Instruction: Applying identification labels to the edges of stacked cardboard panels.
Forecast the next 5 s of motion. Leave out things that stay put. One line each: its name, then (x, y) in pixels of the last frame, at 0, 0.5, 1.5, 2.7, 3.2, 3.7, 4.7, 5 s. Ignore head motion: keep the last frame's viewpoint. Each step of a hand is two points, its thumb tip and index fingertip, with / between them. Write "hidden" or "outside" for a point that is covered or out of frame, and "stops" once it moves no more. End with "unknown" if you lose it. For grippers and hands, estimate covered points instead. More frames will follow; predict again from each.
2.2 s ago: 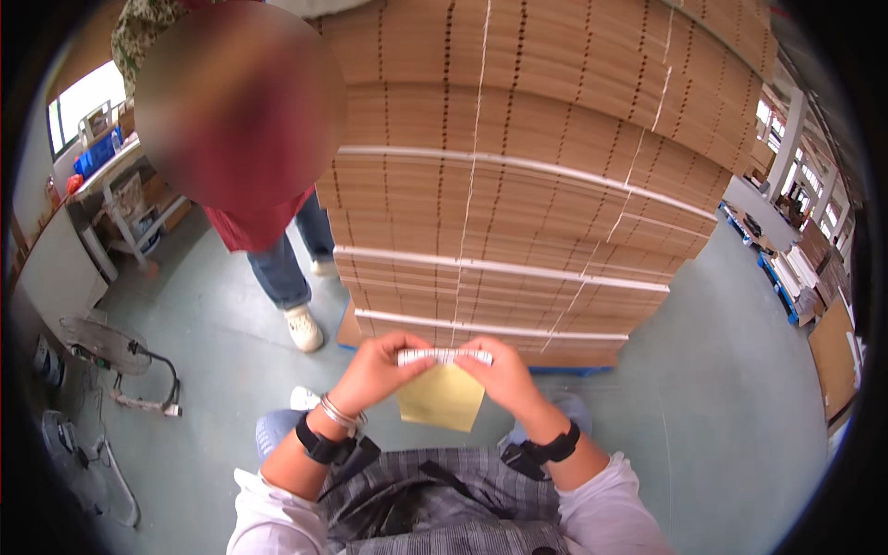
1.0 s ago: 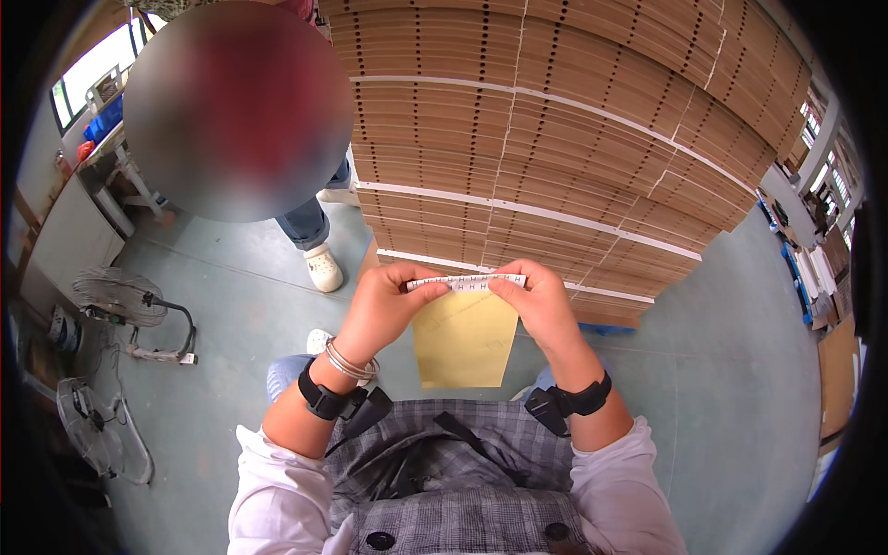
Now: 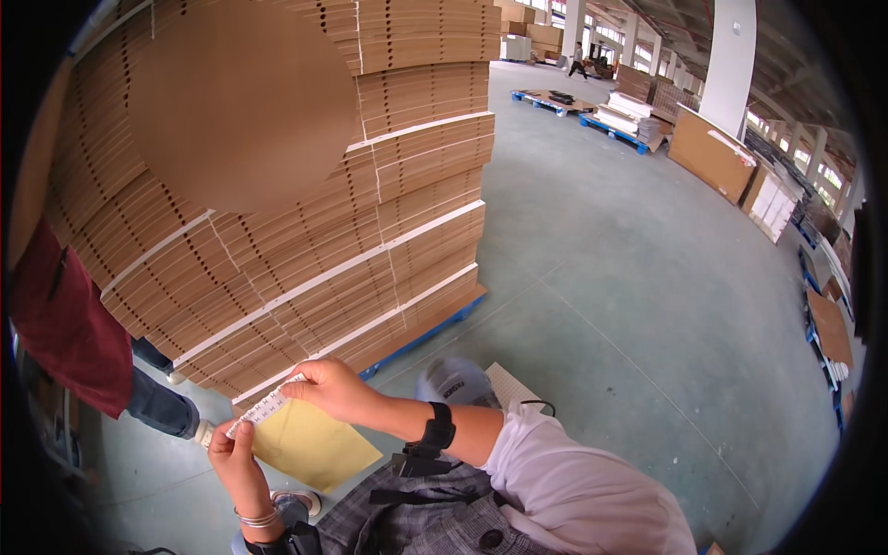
label sheet with yellow backing: (308, 437) (303, 441) (309, 442) (314, 451) (317, 461) (317, 465) (305, 458) (306, 460)
left hand: (243, 425)/(244, 423) (261, 430)/(259, 423) (265, 430)/(266, 425) (266, 430)/(260, 416) (274, 434)/(274, 423) (280, 439)/(279, 422) (265, 438)/(259, 424) (266, 439)/(259, 425)
right hand: (282, 389)/(286, 393) (287, 405)/(283, 400) (306, 394)/(303, 397) (310, 399)/(308, 404) (303, 416)/(289, 411) (303, 421)/(289, 418) (304, 404)/(291, 395) (305, 406)/(293, 399)

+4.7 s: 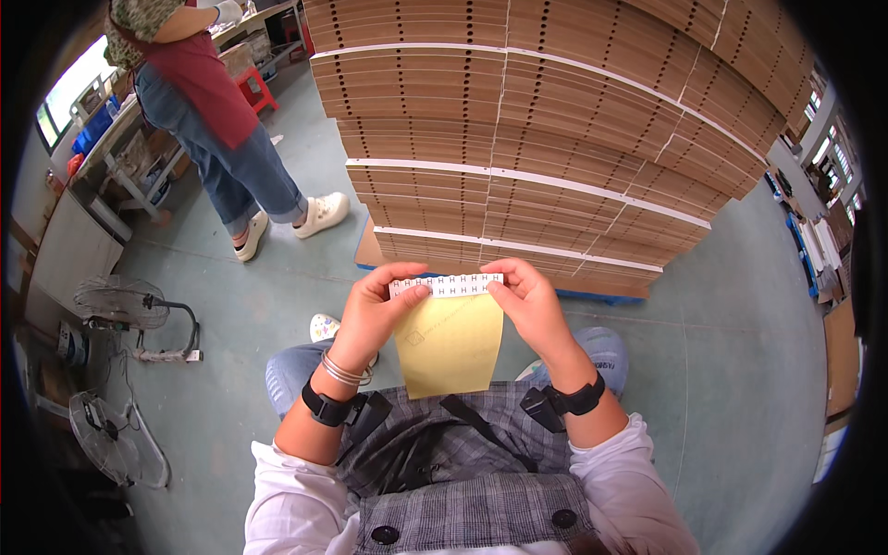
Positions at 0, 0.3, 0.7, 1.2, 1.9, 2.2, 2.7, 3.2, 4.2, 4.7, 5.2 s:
label sheet with yellow backing: (448, 334) (448, 336) (447, 332) (440, 335) (332, 273) (303, 291) (320, 263) (340, 265) (369, 314) (369, 284) (378, 260)
small stool: hidden hidden hidden hidden hidden (441, 457) (395, 444) hidden hidden hidden hidden
left hand: (425, 290)/(426, 272) (425, 291)/(426, 273) (423, 288)/(420, 268) (424, 308)/(429, 302) (306, 270)/(308, 265) (281, 290)/(281, 290) (308, 257)/(310, 260) (331, 252)/(335, 255) (354, 286)/(366, 278) (369, 260)/(371, 266) (380, 238)/(380, 244)
right hand: (489, 285)/(481, 267) (488, 287)/(482, 273) (493, 283)/(488, 271) (489, 286)/(490, 280) (464, 428)/(465, 428) (446, 470)/(439, 468) (396, 460)/(394, 458) (388, 381)/(391, 382) (403, 283)/(405, 281) (417, 262)/(418, 255) (420, 241)/(419, 236)

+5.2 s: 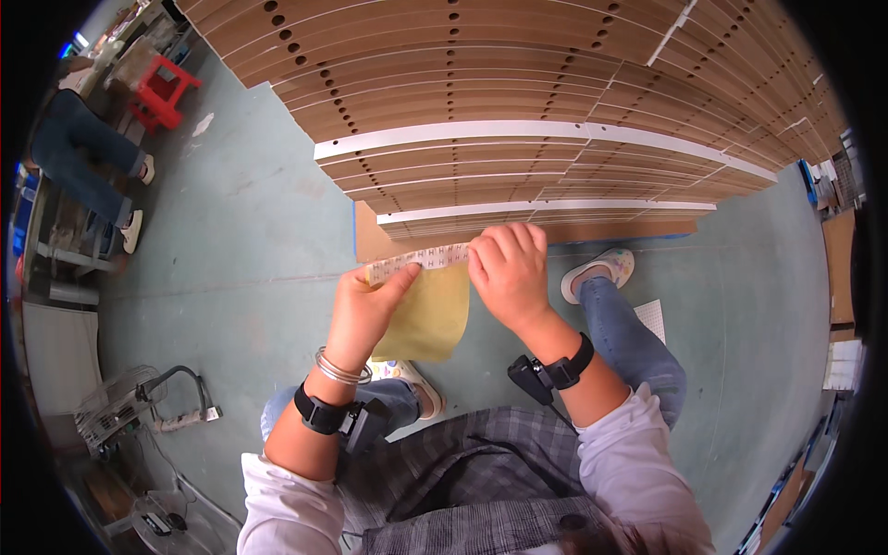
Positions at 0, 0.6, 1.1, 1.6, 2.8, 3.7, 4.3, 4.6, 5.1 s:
label sheet with yellow backing: (423, 304) (376, 270) (365, 260) (362, 260) (365, 258) (369, 260) (363, 267) (369, 269) (371, 264)
left hand: (416, 270)/(415, 274) (359, 250)/(362, 250) (346, 239)/(350, 240) (345, 235)/(351, 239) (345, 235)/(351, 237) (350, 238)/(355, 240) (351, 237)/(356, 244) stops
right hand: (478, 251)/(478, 248) (412, 170)/(421, 167) (410, 157)/(418, 160) (395, 202)/(393, 198) (414, 176)/(423, 174) (413, 173)/(421, 174) (388, 214)/(386, 209) (394, 216)/(394, 213) (414, 174)/(422, 177)

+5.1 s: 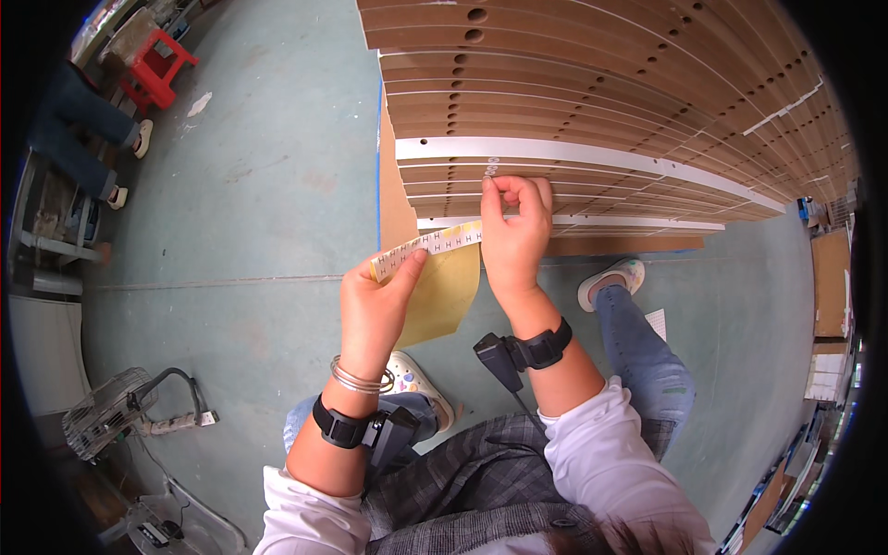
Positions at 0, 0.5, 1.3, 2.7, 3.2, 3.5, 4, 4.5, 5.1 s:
right hand: (486, 184)/(496, 189) (460, 228)/(468, 225) (484, 207)/(492, 207) (479, 212)/(490, 212) (494, 194)/(504, 198) (449, 242)/(456, 239) (478, 211)/(488, 212) (481, 198)/(491, 205) (442, 254)/(446, 248)

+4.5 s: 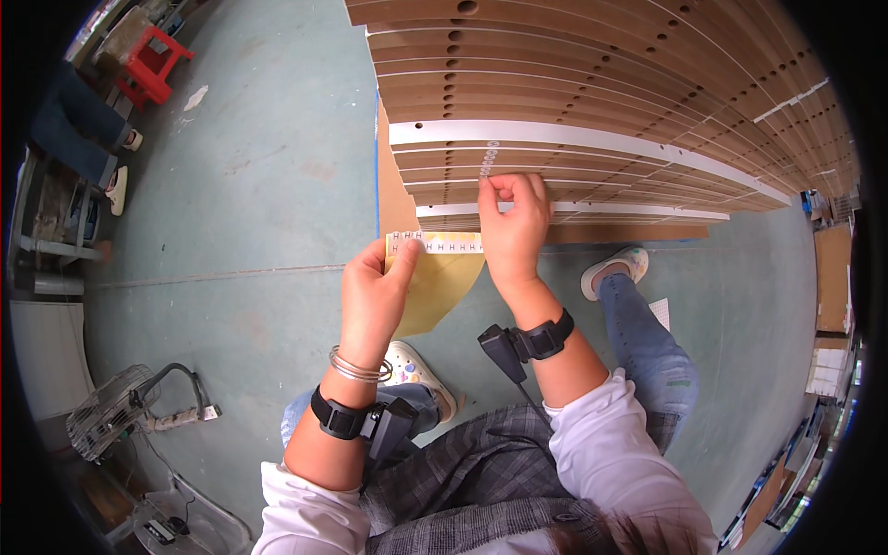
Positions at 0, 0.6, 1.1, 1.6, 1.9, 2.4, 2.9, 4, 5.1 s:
label sheet with yellow backing: (434, 279) (427, 281) (436, 284) (436, 281) (427, 288) (435, 289) (434, 286) (434, 291) (483, 312)
left hand: (414, 245)/(418, 253) (423, 246)/(423, 247) (413, 243)/(417, 250) (411, 242)/(414, 246) (419, 244)/(418, 246) (415, 244)/(416, 251) (413, 242)/(413, 250) (409, 251)/(412, 258) (425, 309)/(430, 301)
right hand: (482, 184)/(493, 191) (442, 242)/(446, 237) (481, 195)/(490, 198) (495, 190)/(505, 196) (445, 232)/(454, 229) (479, 206)/(485, 207) (478, 192)/(486, 196) (476, 197)/(485, 200) (564, 275)/(534, 292)

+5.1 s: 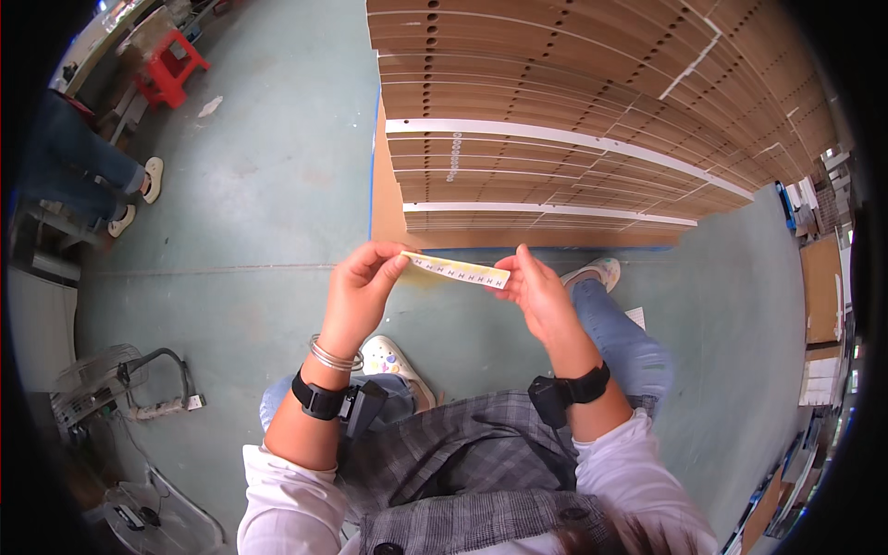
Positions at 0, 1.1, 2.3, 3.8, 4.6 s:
label sheet with yellow backing: (452, 272) (480, 312) (467, 355) (482, 367) (488, 366)
left hand: (404, 258)/(408, 255) (477, 378)/(472, 347) (441, 373)/(438, 349) (468, 358)/(468, 350) (466, 354)/(462, 352)
right hand: (522, 247)/(498, 265) (528, 356)/(518, 328) (507, 358)/(501, 337) (488, 353)/(488, 344) (496, 341)/(497, 340)

